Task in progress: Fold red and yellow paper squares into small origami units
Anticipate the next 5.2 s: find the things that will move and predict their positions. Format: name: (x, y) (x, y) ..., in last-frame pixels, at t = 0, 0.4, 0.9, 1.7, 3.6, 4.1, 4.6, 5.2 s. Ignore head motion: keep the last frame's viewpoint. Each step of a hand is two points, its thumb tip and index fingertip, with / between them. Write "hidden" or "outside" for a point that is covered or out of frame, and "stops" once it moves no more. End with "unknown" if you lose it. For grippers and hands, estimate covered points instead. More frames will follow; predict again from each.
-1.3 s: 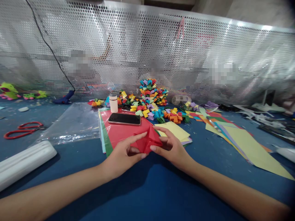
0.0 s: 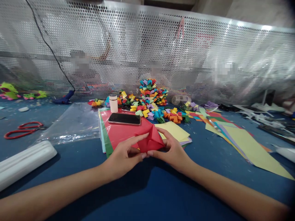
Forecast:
folded red origami paper: (150, 139) (149, 139) (146, 139) (140, 166) (137, 168) (138, 168) (138, 168) (141, 173)
left hand: (147, 155)/(146, 134) (148, 153)/(144, 133) (141, 146)/(142, 135) (129, 159)/(141, 147) unknown
right hand: (149, 153)/(152, 129) (151, 145)/(151, 128) (157, 141)/(156, 123) (151, 169)/(149, 174) (144, 184)/(150, 184) (153, 200)/(146, 191) (153, 192)/(151, 185) (151, 185)/(153, 187)

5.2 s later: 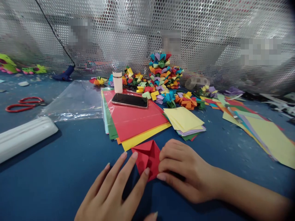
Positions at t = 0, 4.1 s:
left hand: (144, 205)/(149, 171) (138, 201)/(138, 170)

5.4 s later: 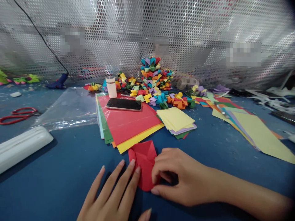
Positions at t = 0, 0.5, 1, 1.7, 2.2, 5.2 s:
folded red origami paper: (145, 165) (138, 165) (145, 143) (141, 143) stops
right hand: (154, 191)/(157, 186) (168, 173)/(162, 182) (153, 160)/(154, 163) (149, 156)/(151, 158) (148, 156)/(152, 156) (149, 154)/(148, 151)

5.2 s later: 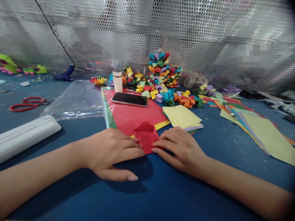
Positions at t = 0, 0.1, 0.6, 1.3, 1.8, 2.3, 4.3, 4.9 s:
right hand: (155, 149)/(153, 147) (155, 148)/(154, 147) (158, 152)/(149, 149) (157, 156)/(150, 148) (164, 174)/(154, 168) (164, 182)/(154, 173) (150, 149)/(153, 148) (148, 146)/(154, 146)

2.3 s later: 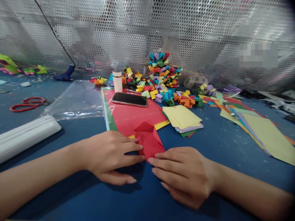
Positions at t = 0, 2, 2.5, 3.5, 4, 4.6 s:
folded red origami paper: (148, 141) (145, 139) (145, 138) (147, 135) (150, 144) (149, 144)
right hand: (164, 183)/(154, 173) (150, 150)/(153, 148) (148, 147)/(153, 147) (162, 140)/(159, 139) (160, 160)/(158, 160) (158, 154)/(161, 157)

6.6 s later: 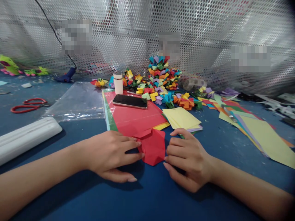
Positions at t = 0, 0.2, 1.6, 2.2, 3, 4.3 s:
folded red origami paper: (152, 145) (151, 145) (149, 144) (149, 143) (151, 143) (144, 144)
left hand: (133, 180)/(143, 158) (134, 179)/(143, 158) (130, 181)/(144, 158) (130, 187)/(146, 160) (134, 183)/(141, 159) unknown
right hand: (166, 163)/(170, 167) (167, 163)/(171, 166) (154, 151)/(154, 149) (153, 150)/(154, 148) (168, 135)/(159, 133) (157, 160)/(149, 153)

